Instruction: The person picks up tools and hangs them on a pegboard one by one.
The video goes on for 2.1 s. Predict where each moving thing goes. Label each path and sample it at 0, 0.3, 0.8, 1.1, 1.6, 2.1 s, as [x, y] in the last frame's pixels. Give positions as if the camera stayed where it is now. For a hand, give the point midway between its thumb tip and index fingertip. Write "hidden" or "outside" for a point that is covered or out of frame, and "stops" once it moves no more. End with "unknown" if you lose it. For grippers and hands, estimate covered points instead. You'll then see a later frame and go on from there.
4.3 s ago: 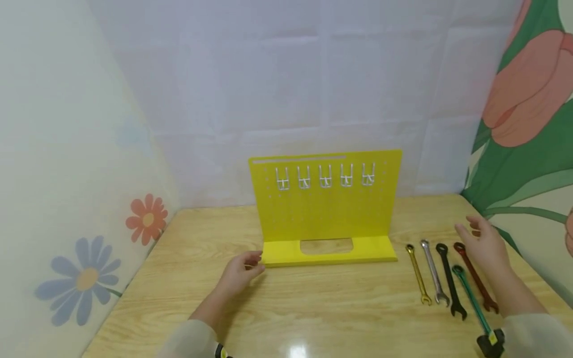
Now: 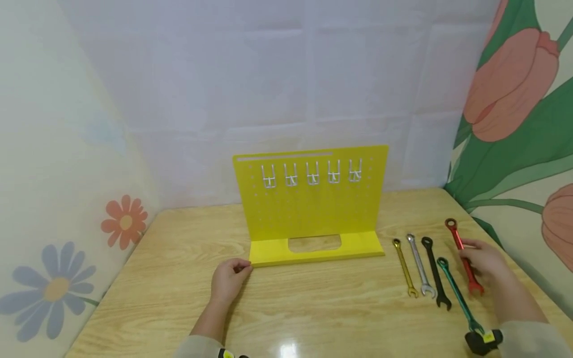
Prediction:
red combination wrench: hidden [452, 243] [422, 224] [402, 215] [368, 207] [336, 208]

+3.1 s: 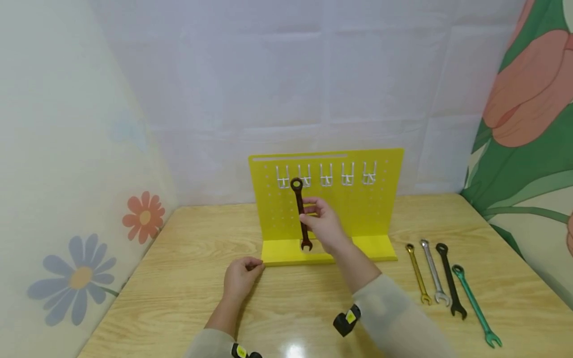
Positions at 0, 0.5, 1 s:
red combination wrench: [302, 214] [291, 214] [290, 212]

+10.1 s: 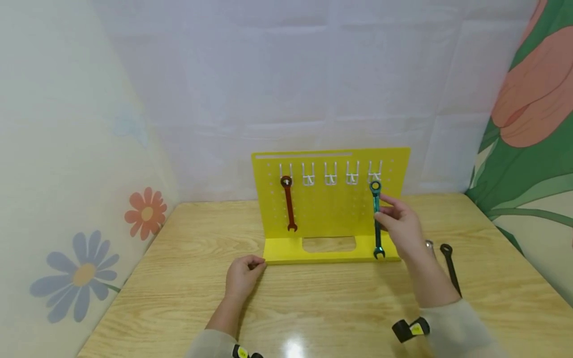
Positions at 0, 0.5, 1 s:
green combination wrench: [377, 220] [354, 212] [328, 212]
right hand: [358, 203] [334, 197] [307, 198]

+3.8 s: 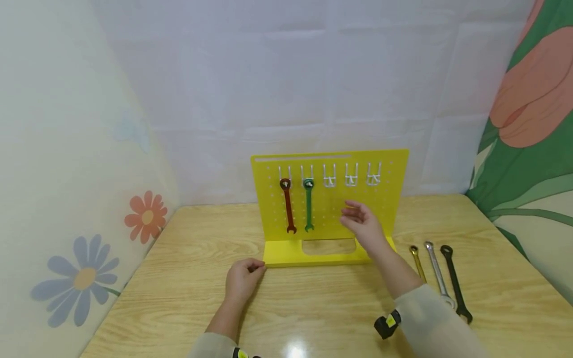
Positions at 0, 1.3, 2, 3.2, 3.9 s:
right hand: [323, 210] [385, 218] [418, 232] [433, 258] [429, 264]

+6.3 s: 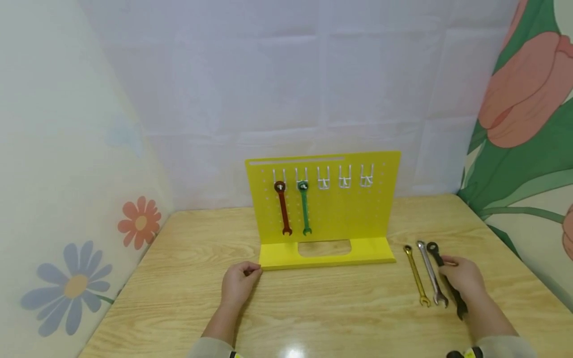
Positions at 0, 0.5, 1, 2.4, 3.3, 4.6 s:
black combination wrench: [448, 279] [445, 271] [433, 258] [377, 226] [342, 221] [329, 215]
right hand: [420, 259] [421, 252] [410, 238] [356, 206] [322, 205] [308, 203]

